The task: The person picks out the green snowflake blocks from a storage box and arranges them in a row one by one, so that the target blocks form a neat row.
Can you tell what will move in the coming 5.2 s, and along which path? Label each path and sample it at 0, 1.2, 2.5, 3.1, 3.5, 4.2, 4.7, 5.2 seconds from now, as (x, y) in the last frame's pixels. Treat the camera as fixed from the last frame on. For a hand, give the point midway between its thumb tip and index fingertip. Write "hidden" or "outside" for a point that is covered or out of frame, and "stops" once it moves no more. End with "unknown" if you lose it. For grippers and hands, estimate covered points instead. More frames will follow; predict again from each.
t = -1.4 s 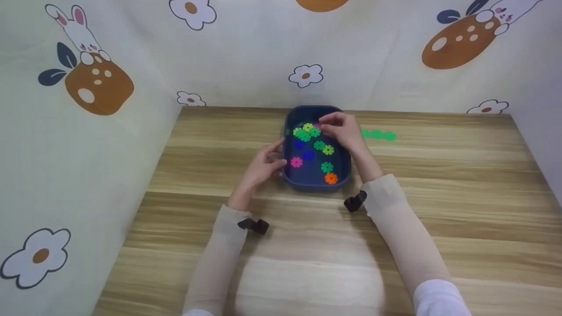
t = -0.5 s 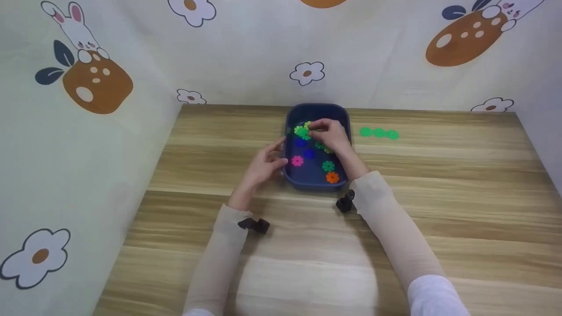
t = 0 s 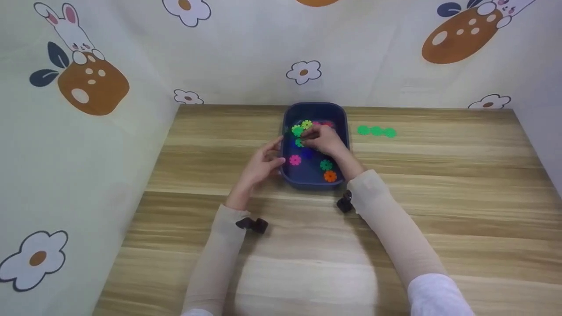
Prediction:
green snowflake block: (300, 143) (295, 160) (304, 138) (319, 124) (333, 119) (368, 113) (388, 115) (400, 120)
right hand: (299, 142) (293, 156) (304, 133) (320, 121) (334, 118) (370, 113) (390, 115) (402, 121)

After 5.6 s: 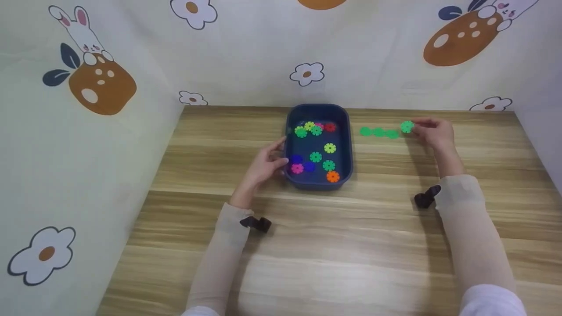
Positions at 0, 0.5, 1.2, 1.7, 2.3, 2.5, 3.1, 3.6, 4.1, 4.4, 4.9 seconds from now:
right hand: (408, 127) (406, 133) (409, 130) (403, 123) (389, 117) (381, 116) (354, 116) (332, 118) (313, 123) (306, 126) (299, 136)

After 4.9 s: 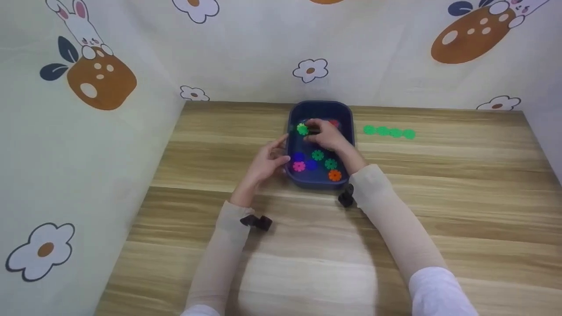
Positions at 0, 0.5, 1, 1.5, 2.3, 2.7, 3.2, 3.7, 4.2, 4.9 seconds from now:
green snowflake block: (303, 131) (298, 154) (298, 158) (296, 159) (295, 143) (303, 136) (328, 120) (355, 113) (380, 111) (412, 117)
right hand: (301, 133) (295, 150) (295, 160) (294, 157) (294, 141) (302, 134) (328, 118) (356, 111) (380, 111) (412, 118)

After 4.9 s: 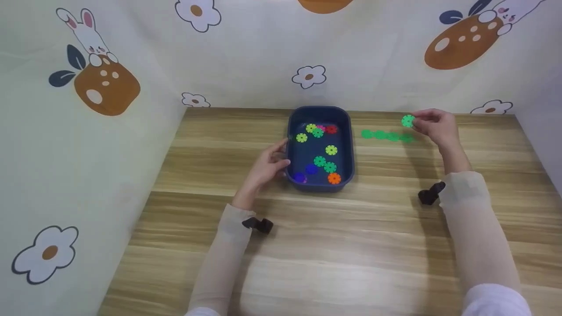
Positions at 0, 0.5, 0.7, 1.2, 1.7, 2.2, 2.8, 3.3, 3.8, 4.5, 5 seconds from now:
green snowflake block: (408, 121) (417, 129) (419, 132) (420, 137) stops
right hand: (409, 122) (416, 129) (418, 132) (419, 137) (423, 134) (418, 128) (401, 125) (386, 124) (369, 125) (345, 123) (321, 125)

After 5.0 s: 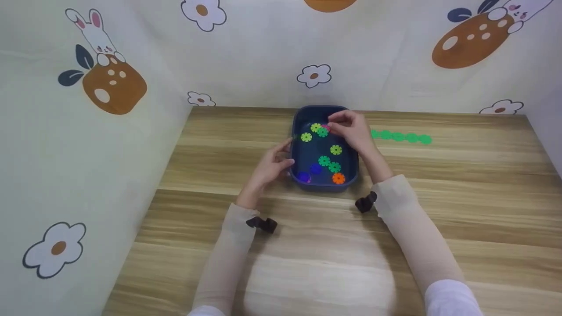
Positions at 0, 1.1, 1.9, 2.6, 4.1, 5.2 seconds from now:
green snowflake block: (323, 133) (313, 153) (307, 164) (304, 161) (358, 119) (433, 125)
right hand: (326, 124) (310, 157) (304, 167) (301, 162) (357, 118) (432, 126)

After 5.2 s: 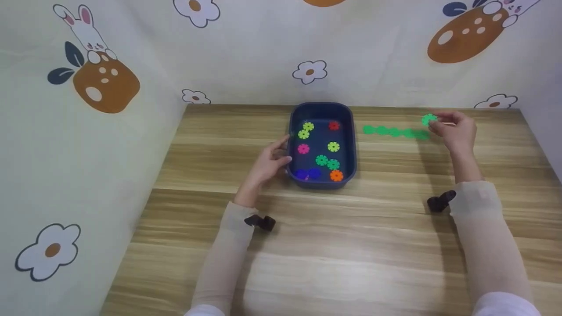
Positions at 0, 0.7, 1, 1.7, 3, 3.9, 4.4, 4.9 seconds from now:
green snowflake block: (429, 120) (438, 129) (435, 135) stops
right hand: (428, 121) (435, 129) (435, 135) (435, 130) (383, 125) (343, 130) (315, 142) (309, 162)

